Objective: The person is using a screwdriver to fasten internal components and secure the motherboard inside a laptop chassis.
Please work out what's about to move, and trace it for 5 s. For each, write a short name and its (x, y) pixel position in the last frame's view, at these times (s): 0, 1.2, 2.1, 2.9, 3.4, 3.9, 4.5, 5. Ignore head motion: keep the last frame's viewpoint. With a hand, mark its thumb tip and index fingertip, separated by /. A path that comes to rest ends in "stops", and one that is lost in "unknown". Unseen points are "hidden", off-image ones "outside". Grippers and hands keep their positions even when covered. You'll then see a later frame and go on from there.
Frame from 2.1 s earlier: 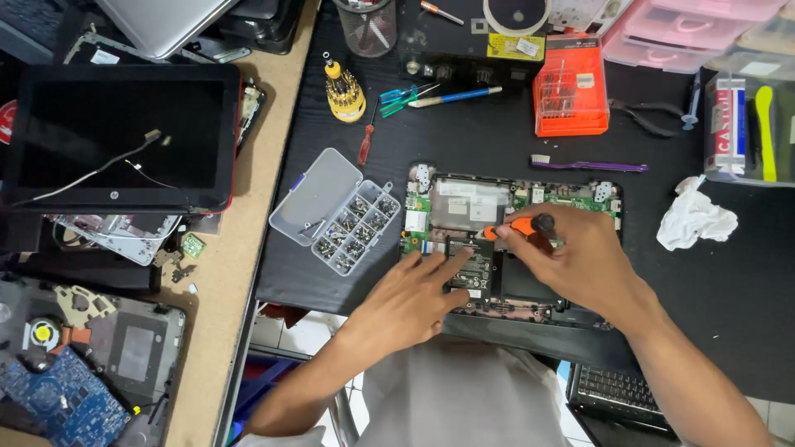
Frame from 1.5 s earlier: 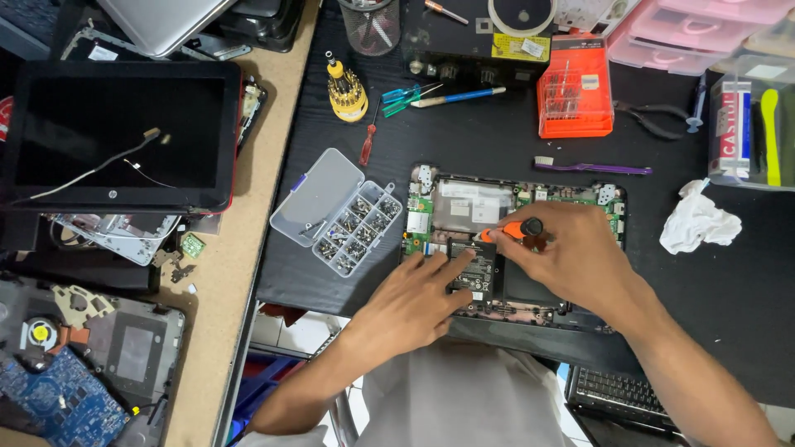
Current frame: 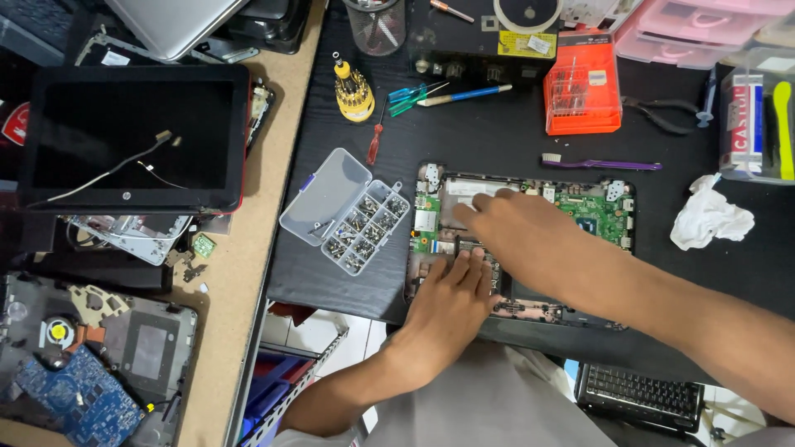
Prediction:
orange and black screwdriver: hidden hidden (541, 245) (529, 283) (480, 248) (392, 224) (353, 217) (361, 216)
clear plastic screw organizer box: (345, 214) (345, 214) (345, 214) (334, 210) (331, 209) (333, 223) stops
left hand: (497, 297)/(482, 262) (504, 291)/(491, 267) (480, 271)/(477, 253) (365, 262)/(354, 235) (344, 266)/(341, 264) (354, 285)/(354, 277) (332, 271)/(334, 270) (334, 269)/(332, 266)
right hand: (516, 239)/(465, 216) (503, 235)/(485, 216) (531, 252)/(521, 230) (521, 285)/(517, 265) (469, 258)/(487, 234) (396, 233)/(421, 218) (347, 227)/(356, 205) (363, 225)/(376, 201)

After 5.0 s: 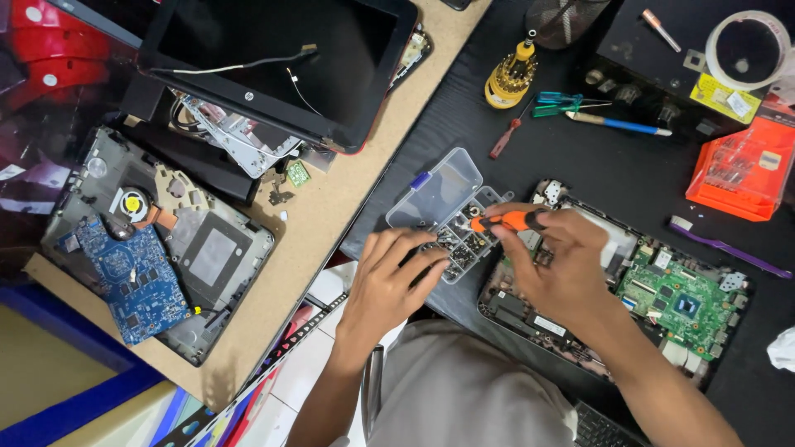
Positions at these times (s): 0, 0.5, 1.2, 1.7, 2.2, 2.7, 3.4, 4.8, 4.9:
orange and black screwdriver: (506, 221) (529, 223) (536, 218) (552, 219) (556, 266) (492, 273) (481, 266) (533, 259) (535, 260)
left hand: (446, 261)/(445, 256) (471, 237)/(469, 229) (470, 231)/(467, 230) (467, 233)/(466, 231) (460, 234)/(467, 229) (456, 235)/(464, 233) (460, 231)/(468, 228) (456, 280)/(456, 274) (457, 281)/(457, 274)
right hand: (497, 229)/(538, 215) (524, 232)/(576, 215) (530, 223)/(583, 206) (546, 224)/(601, 208) (544, 273)/(601, 259) (479, 279)/(517, 268) (470, 274)/(500, 258) (530, 265)/(583, 249) (535, 266)/(587, 251)

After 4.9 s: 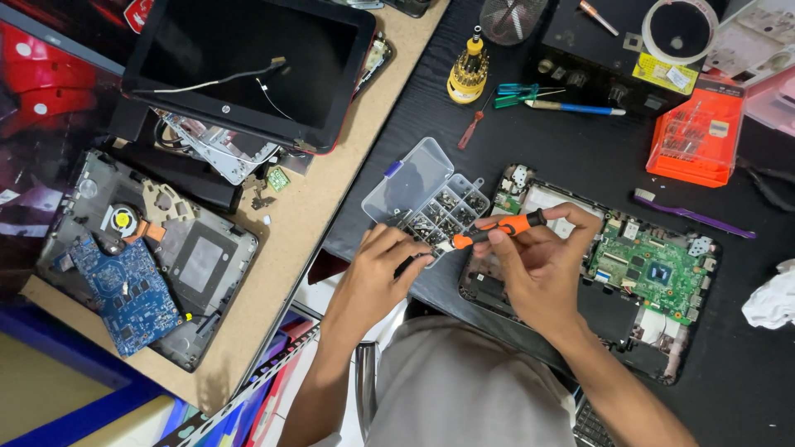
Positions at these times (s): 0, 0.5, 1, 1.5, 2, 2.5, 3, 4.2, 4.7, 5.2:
orange and black screwdriver: (496, 228) (586, 261) (711, 383) (690, 388) (719, 405) outside (719, 377) outside (789, 433) outside
left hand: (430, 259)/(429, 253) (484, 261)/(486, 256) (599, 266)/(615, 271) (651, 280)/(664, 282) (680, 288)/(689, 293) (681, 326)/(691, 318) (615, 323)/(632, 338) (671, 370)/(681, 362) (672, 362)/(682, 362) (686, 372)/(689, 365)
right hand: (496, 235)/(540, 214) (593, 257)/(664, 268) (708, 394)/outside (679, 381)/(709, 370) (686, 397)/outside outside (703, 386)/(776, 384) outside outside outside

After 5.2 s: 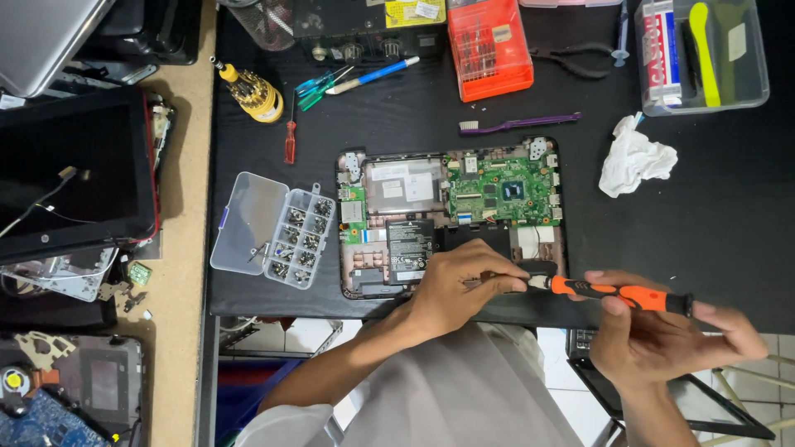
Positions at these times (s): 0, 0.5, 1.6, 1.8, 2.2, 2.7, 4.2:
orange and black screwdriver: (609, 292) (547, 283) (524, 282) (519, 279) (516, 278) (510, 277) (513, 283)
left hand: (520, 285)/(524, 276) (475, 269)/(502, 265) (488, 278)/(510, 262) stops
right hand: (620, 297)/(692, 296) (543, 303)/(568, 280) (522, 298)/(520, 277) (526, 297)/(526, 288) (531, 291)/(540, 294) (537, 297)/(528, 303) (552, 310)/(513, 275)

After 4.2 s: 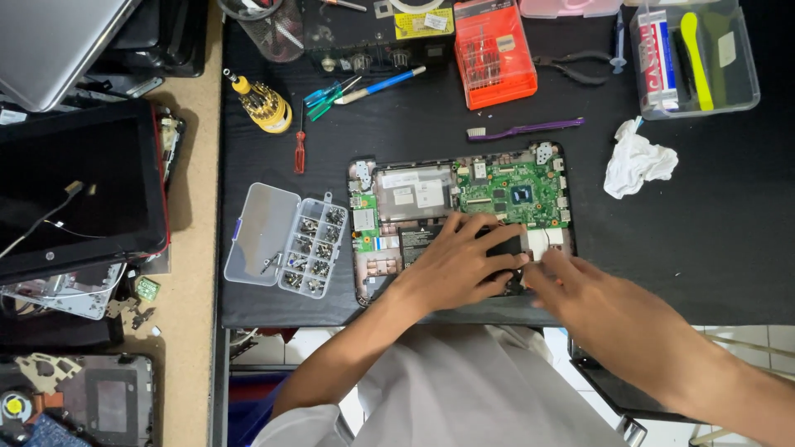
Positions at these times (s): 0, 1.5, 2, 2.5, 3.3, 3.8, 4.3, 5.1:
orange and black screwdriver: (532, 283) (551, 286) (532, 283) (548, 281) (567, 279) (562, 277) (539, 282) (534, 284)
left hand: (509, 275)/(522, 264) (510, 274)/(522, 263) (509, 274)/(521, 263) (508, 274)/(522, 264) (508, 277)/(525, 258) (510, 275)/(527, 241) (510, 275)/(522, 243) (508, 276)/(519, 245)
right hand: (571, 308)/(532, 275) (612, 311)/(542, 290) (595, 306)/(552, 298) (593, 297)/(564, 270) (558, 284)/(608, 308) (552, 281)/(596, 304) (553, 304)/(566, 303) (609, 316)/(548, 298)

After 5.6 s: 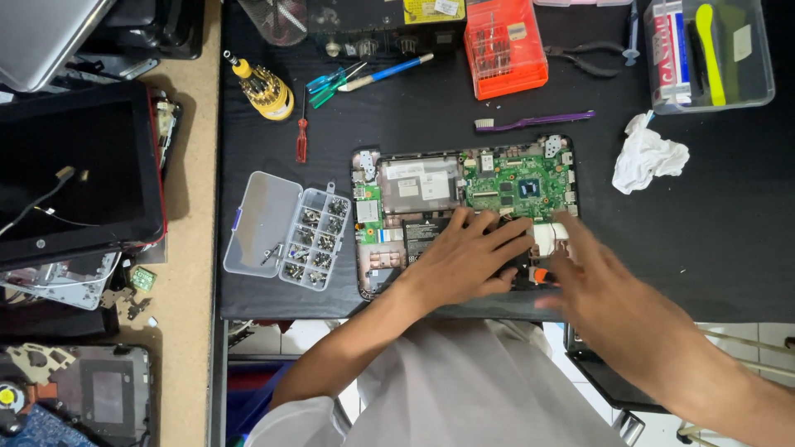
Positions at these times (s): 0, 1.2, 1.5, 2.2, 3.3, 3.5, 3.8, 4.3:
orange and black screwdriver: (543, 276) (547, 282) (601, 291) (552, 289) (524, 287) (532, 287) (541, 299) (550, 302)
left hand: (514, 269)/(527, 239) (516, 271)/(529, 243) (514, 276)/(529, 241) (413, 271)/(417, 272) (314, 298)/(298, 265) (333, 286)/(322, 253) (468, 300)/(472, 280) (502, 284)/(496, 270)
right hand: (542, 320)/(566, 271) (560, 299)/(572, 300) (599, 314)/(595, 280) (546, 300)/(538, 278) (516, 296)/(515, 275) (524, 299)/(521, 274) (529, 309)/(541, 292) (545, 307)/(549, 288)

